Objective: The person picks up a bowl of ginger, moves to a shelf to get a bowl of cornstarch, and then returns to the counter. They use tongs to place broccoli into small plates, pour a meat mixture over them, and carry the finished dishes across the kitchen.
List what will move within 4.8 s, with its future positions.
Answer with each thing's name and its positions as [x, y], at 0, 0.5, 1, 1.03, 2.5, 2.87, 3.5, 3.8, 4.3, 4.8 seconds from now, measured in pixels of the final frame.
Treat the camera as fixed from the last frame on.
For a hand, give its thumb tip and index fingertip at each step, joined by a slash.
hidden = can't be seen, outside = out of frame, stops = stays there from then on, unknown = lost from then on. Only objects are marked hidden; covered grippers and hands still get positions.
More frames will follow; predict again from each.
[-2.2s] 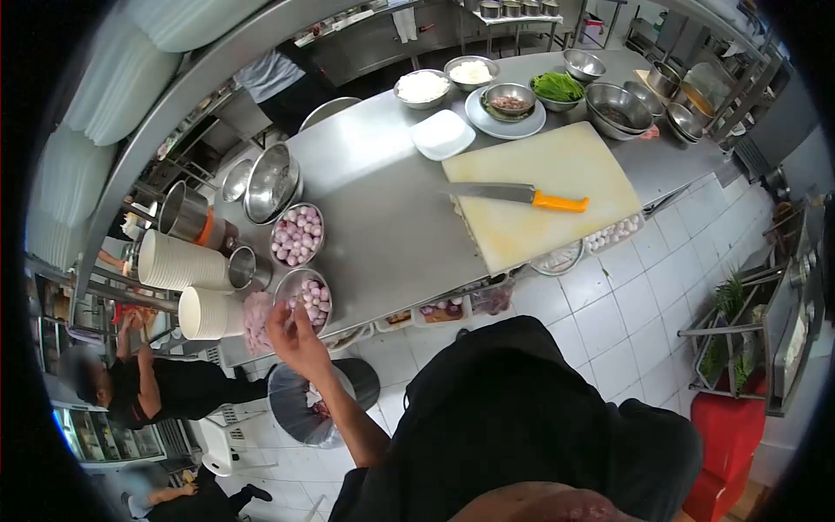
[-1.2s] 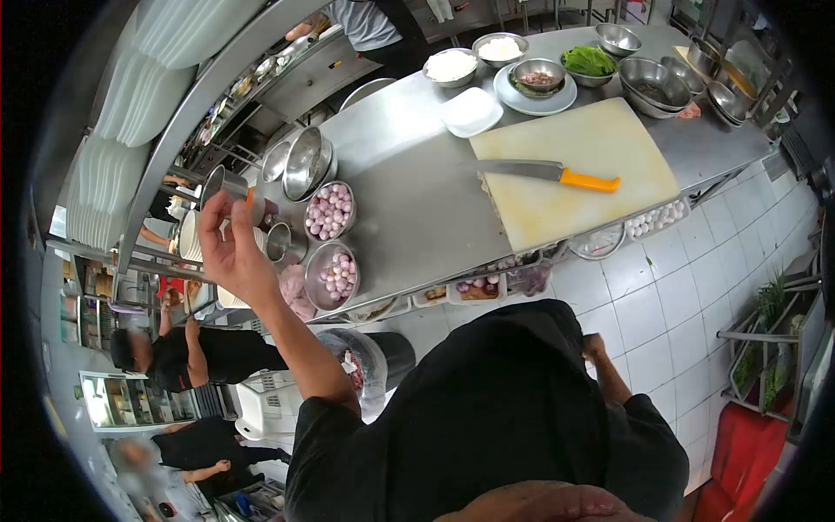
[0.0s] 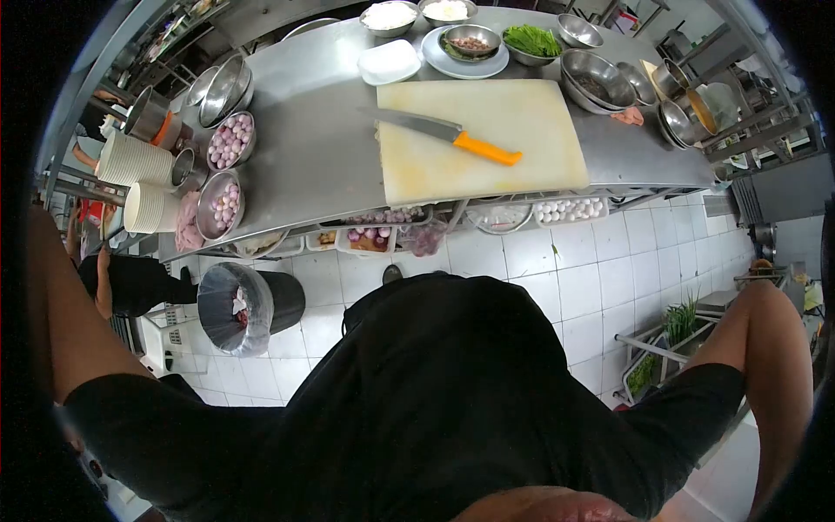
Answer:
small steel mixing bowl: [578, 31] [578, 31] [578, 31] [578, 31] [592, 28] [611, 17] [680, 163] [693, 213] [709, 263] [735, 259]
bunch of ginger strips: hidden hidden hidden hidden [568, 42] [584, 28] [622, 163] [637, 204] [669, 263] hidden

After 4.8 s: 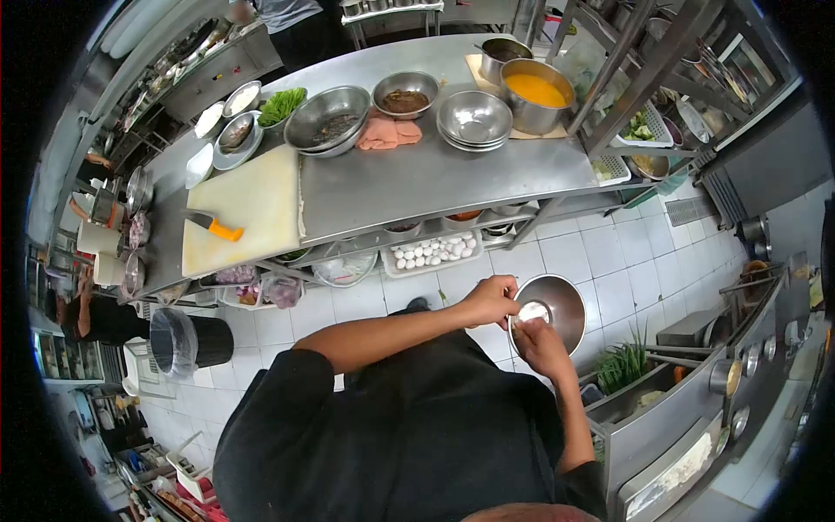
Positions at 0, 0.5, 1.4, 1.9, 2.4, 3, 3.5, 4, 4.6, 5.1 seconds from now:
small steel mixing bowl: [548, 315] [632, 257] [716, 183] [716, 169] [715, 164] [696, 166] [680, 167] [534, 108] [491, 109] [484, 136]
stack of small steel bowls: [474, 120] [474, 120] [474, 120] [474, 120] [474, 120] [474, 120] [474, 120] [474, 120] [474, 120] [477, 146]
left hand: [517, 310]/[511, 303] [611, 237]/[609, 233] [711, 171]/[708, 166] [712, 157]/[710, 152] [712, 154]/[710, 148] [689, 156]/[684, 152] [670, 163]/[663, 161] [536, 136]/[530, 137] [484, 126]/[473, 140] [481, 162]/[479, 165]
right hand: [519, 332]/[520, 333] [606, 262]/[613, 276] [758, 76]/[756, 84] [743, 72]/[743, 75] [726, 172]/[721, 167] [722, 183]/[722, 177] [742, 81]/[742, 76] [756, 83]/[757, 77] [766, 129]/[766, 126] [678, 130]/[675, 125]

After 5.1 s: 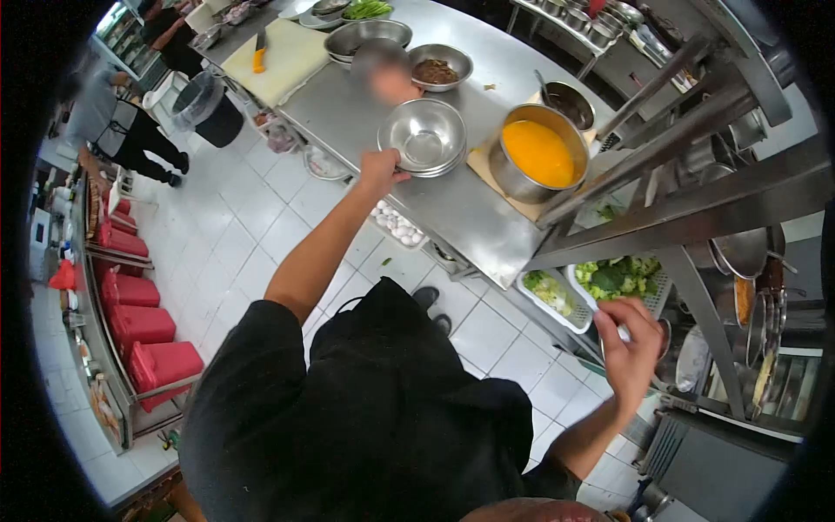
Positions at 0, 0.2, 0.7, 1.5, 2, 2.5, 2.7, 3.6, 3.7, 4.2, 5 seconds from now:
small steel mixing bowl: [421, 134] [368, 135] [306, 101] [314, 99] stops
stack of small steel bowls: [423, 144] [371, 143] [309, 107] stops
salmon-orange cloth: [397, 87] [397, 87] [382, 74] [400, 128] [545, 53] [513, 86] [499, 109] [459, 365] [465, 332] [439, 129] [439, 129]
left hand: [398, 153]/[399, 155] [347, 158]/[350, 161] [289, 121]/[287, 124] [287, 112]/[285, 117] [257, 138]/[262, 148] [259, 192]/[261, 197] [266, 170]/[268, 173] [267, 201]/[268, 200] [264, 212]/[264, 210] [235, 249]/[233, 252] [242, 232]/[243, 233]
right hand: [602, 317]/[606, 308] [496, 256]/[496, 248] [367, 74]/[373, 72] [386, 121]/[398, 110] [518, 36]/[521, 40] [497, 77]/[498, 81] [470, 91]/[473, 92] [420, 341]/[434, 351] [429, 313]/[441, 318] [395, 38]/[398, 22] unknown

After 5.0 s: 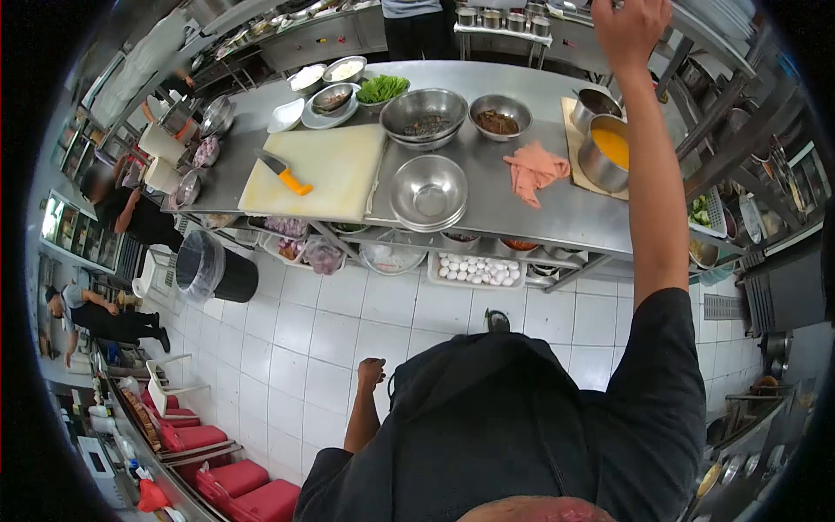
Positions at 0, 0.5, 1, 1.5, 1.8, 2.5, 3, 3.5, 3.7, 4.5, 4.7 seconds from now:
large nested steel colander and bowl: [424, 117] [424, 117] [424, 117] [424, 117] [424, 117] [424, 117] [424, 117] [424, 115] [439, 106] [446, 85] [446, 85]
left hand: [384, 360]/[382, 362] [364, 380]/[365, 383] [337, 371]/[338, 372] [268, 273]/[269, 275] [243, 229]/[244, 231] [247, 245]/[247, 246] [262, 196]/[271, 197] [408, 126]/[417, 132] [424, 121]/[431, 123] [353, 133]/[366, 140] [298, 140]/[307, 146]
right hand: outside outside [312, 212]/[309, 200] [275, 195]/[273, 193] [285, 181]/[284, 180] [386, 127]/[395, 137] [500, 128]/[506, 131] [511, 119]/[513, 128] [506, 119]/[508, 127] [457, 120]/[466, 121] [406, 109]/[411, 112]

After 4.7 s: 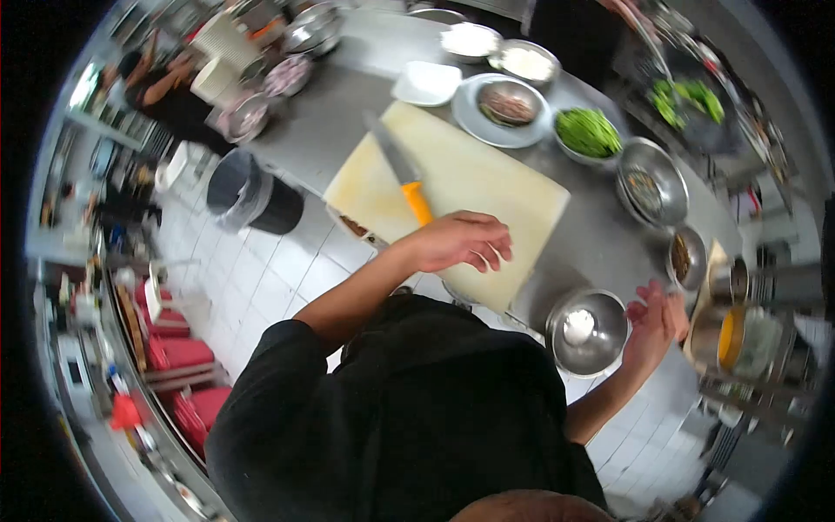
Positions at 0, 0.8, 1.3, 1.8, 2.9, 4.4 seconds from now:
left hand: [499, 228]/[506, 239] [196, 173]/[201, 175] [197, 144]/[200, 145] [223, 101]/[228, 102] [197, 120]/[199, 122] [190, 154]/[193, 155]
right hand: [655, 291]/[650, 282] [245, 105]/[250, 105] [200, 55]/[203, 54] [262, 115]/[270, 113] [299, 130]/[305, 131] [261, 105]/[264, 106]

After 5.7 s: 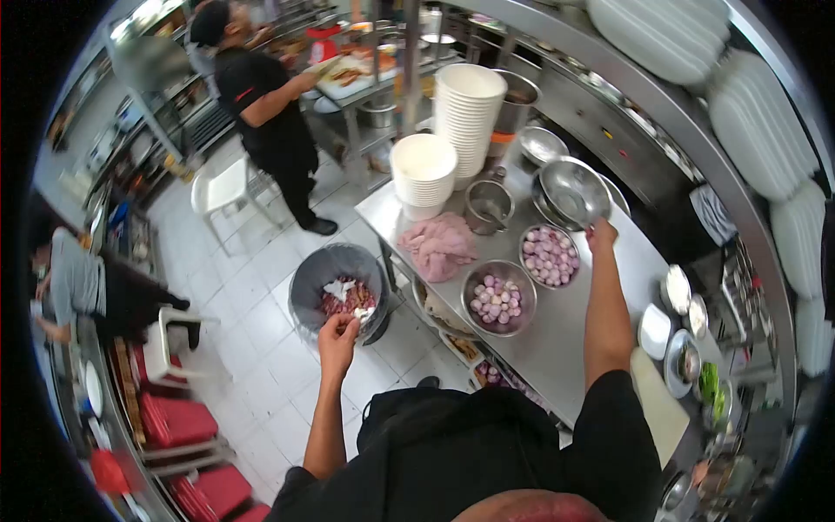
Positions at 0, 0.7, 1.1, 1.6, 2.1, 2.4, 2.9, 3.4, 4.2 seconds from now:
left hand: [357, 321]/[356, 321] [407, 313]/[405, 314] [437, 308]/[436, 309] [464, 324]/[461, 324] [555, 416]/[553, 413] [593, 463]/[593, 459] [623, 472]/[622, 468] [615, 466]/[611, 461] [547, 425]/[541, 423]
right hand: [593, 218]/[595, 220] [615, 315]/[615, 310] [616, 373]/[617, 367] [610, 405]/[610, 402] [634, 445]/[634, 440] [664, 473]/[662, 470] [669, 501]/[664, 496] [700, 451]/[697, 447] [657, 384]/[656, 374]

